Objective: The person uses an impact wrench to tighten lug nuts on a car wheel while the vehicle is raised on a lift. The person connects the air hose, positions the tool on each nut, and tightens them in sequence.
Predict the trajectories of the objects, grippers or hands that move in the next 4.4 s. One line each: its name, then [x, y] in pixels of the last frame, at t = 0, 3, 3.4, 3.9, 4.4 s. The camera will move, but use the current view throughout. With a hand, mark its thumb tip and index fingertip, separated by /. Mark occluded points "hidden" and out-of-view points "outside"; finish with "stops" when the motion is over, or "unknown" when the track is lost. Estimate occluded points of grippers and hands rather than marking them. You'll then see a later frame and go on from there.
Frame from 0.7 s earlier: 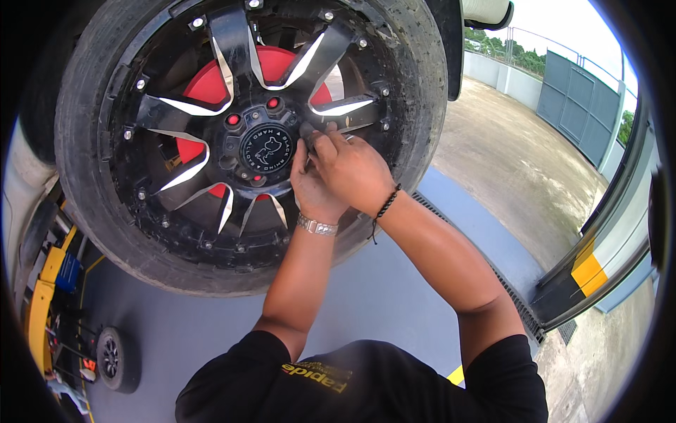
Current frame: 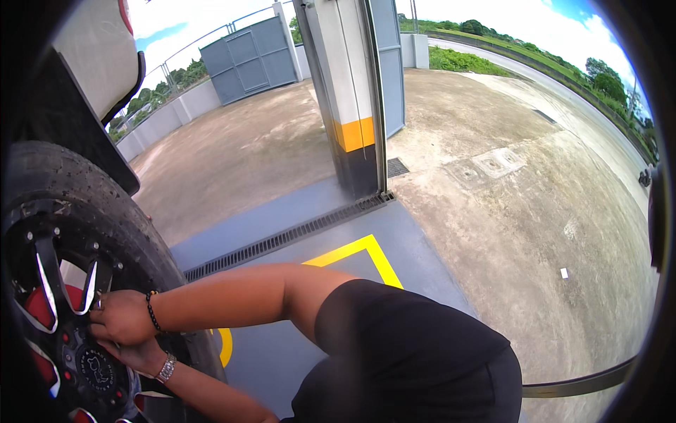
dark deep lug socket: [95, 330] hidden hidden hidden [110, 315]
left hand: [102, 344]/[96, 313] [471, 395]/[468, 389] [450, 407]/[442, 413] outside outside
right hand: [111, 342]/[107, 329] [83, 308]/[86, 318] [88, 313]/[93, 304] [86, 316]/[103, 326] [105, 324]/[124, 318]

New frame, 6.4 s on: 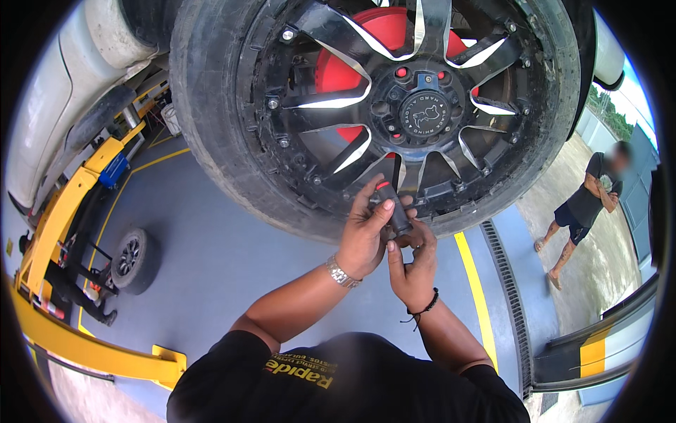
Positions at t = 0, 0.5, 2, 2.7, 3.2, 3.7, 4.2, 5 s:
dark deep lug socket: [394, 209] [388, 122] [403, 121] [389, 104] [393, 107] [376, 113] [378, 118] [355, 291]
red lug nut: [382, 185] hidden hidden hidden hidden hidden hidden [381, 104]
left hand: [388, 202]/[386, 180] [373, 121]/[398, 124] [393, 100]/[405, 114] [396, 140]/[388, 118] [392, 133]/[391, 107] [378, 133]/[385, 110] [379, 132]/[374, 107] [353, 294]/[349, 286]
right hand: [393, 240]/[409, 225] [392, 143]/[398, 126] [406, 132]/[403, 97] [430, 271]/[428, 267] [449, 291]/[449, 288] [436, 308]/[437, 304] [438, 310]/[439, 306] [391, 324]/[391, 318]

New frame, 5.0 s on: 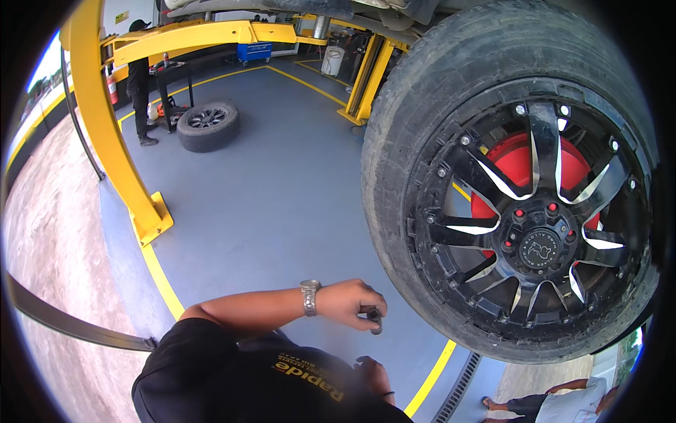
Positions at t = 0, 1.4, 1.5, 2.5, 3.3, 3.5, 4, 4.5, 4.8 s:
grey and red impact wrench: hidden hidden hidden [376, 122] [376, 122] [375, 128] [370, 122] [357, 105] [350, 116]
blue air hose: hidden [363, 133] [363, 133] [363, 133] [363, 133] [363, 133] [363, 132] [361, 113] [362, 120]
left hand: [371, 321]/[374, 313] [236, 239]/[232, 240] [240, 240]/[236, 240] [341, 170]/[337, 172] [355, 135]/[353, 133] [357, 133]/[357, 133] [363, 131]/[362, 131] [359, 117]/[353, 115] [348, 122]/[348, 127]
right hand: [355, 365]/[359, 361] [332, 255]/[332, 262] [336, 248]/[336, 255] [384, 138]/[384, 141] [378, 130]/[379, 130] [379, 134]/[379, 130] [370, 128]/[372, 127] [355, 112]/[357, 113] [358, 127]/[350, 126]

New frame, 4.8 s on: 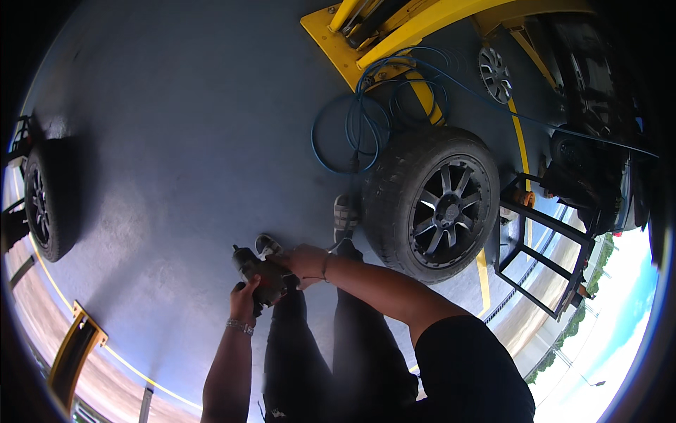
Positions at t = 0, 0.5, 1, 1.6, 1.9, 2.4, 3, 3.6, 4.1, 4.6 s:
grey and red impact wrench: [262, 277] [286, 310] [327, 293] [388, 265] [370, 287] [339, 323] [302, 332] [320, 340] [349, 383] [373, 414]
blue air hose: [364, 122] [379, 112] [426, 70] [397, 120] [424, 127] [435, 137] [411, 133] [411, 131] [415, 157] [432, 170]
left hand: [258, 276]/[261, 283] [273, 291]/[296, 283] [410, 148]/[415, 149] [376, 127]/[372, 126] [378, 143]/[370, 140] [329, 235]/[335, 214] [282, 316]/[288, 300] [282, 329]/[305, 309] [309, 386]/[324, 347] [347, 408]/[354, 390]
right hand: [297, 286]/[276, 257] [303, 306]/[291, 292] unknown

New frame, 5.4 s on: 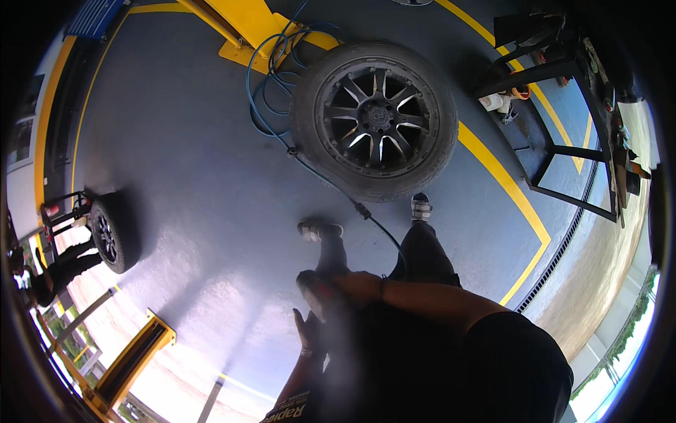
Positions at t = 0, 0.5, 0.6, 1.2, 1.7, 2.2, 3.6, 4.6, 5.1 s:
dark deep lug socket: hidden hidden hidden hidden hidden hidden [551, 310] [561, 356] outside
grey and red impact wrench: [320, 294] [582, 202] [601, 207] [515, 229] [543, 183] [512, 198] [554, 319] [576, 321] [568, 415]
blue air hose: [290, 151] [342, 220] [346, 220] [331, 271] [453, 283] [479, 312] [530, 338] [517, 392] hidden
left hand: [300, 307]/[317, 301] [421, 255]/[427, 245] [433, 271]/[436, 267] [444, 361]/[438, 364] [518, 262]/[505, 270] [566, 249]/[566, 245] [556, 309]/[549, 308] [556, 372]/[557, 364] outside
right hand: [339, 303]/[331, 281] [577, 231]/[563, 213] [590, 235]/[582, 223] [523, 256]/[517, 243] [559, 193]/[547, 189] [524, 184]/[519, 181] [565, 310]/[555, 309] [581, 324]/[568, 328] [599, 381]/[567, 399]

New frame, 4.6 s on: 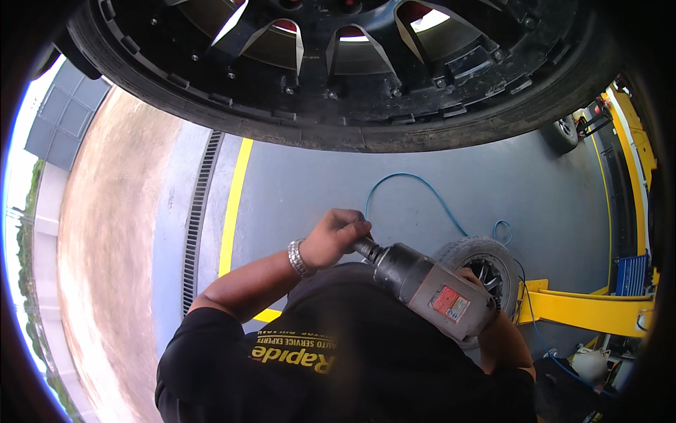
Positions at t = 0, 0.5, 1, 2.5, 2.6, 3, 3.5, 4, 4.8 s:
dark deep lug socket: [364, 246] [342, 76] hidden [364, 21] [360, 29] [361, 24] [360, 26] [370, 23] [348, 15]
grey and red impact wrench: [435, 293] [393, 175] [337, 143] [386, 113] [381, 122] [386, 110] [379, 110] [396, 107] [389, 91]
blue air hose: [414, 177] [507, 247] [406, 254] [321, 178] [320, 187] [308, 199] [325, 195] [346, 197] [315, 211]
left hand: [361, 222]/[362, 233] [348, 72]/[392, 89] [352, 61]/[377, 69] [304, 133]/[329, 143] [287, 149]/[309, 153] [262, 121]/[278, 108] [268, 116]/[286, 106] [320, 139]/[353, 151] [359, 14]/[401, 27]
right hand: [463, 295]/[440, 280] [385, 284]/[377, 200] [268, 237]/[314, 161] [344, 153]/[343, 125] [343, 149]/[342, 125] [344, 139]/[346, 121] [349, 144]/[345, 119] [367, 154]/[376, 110] [363, 130]/[374, 109]

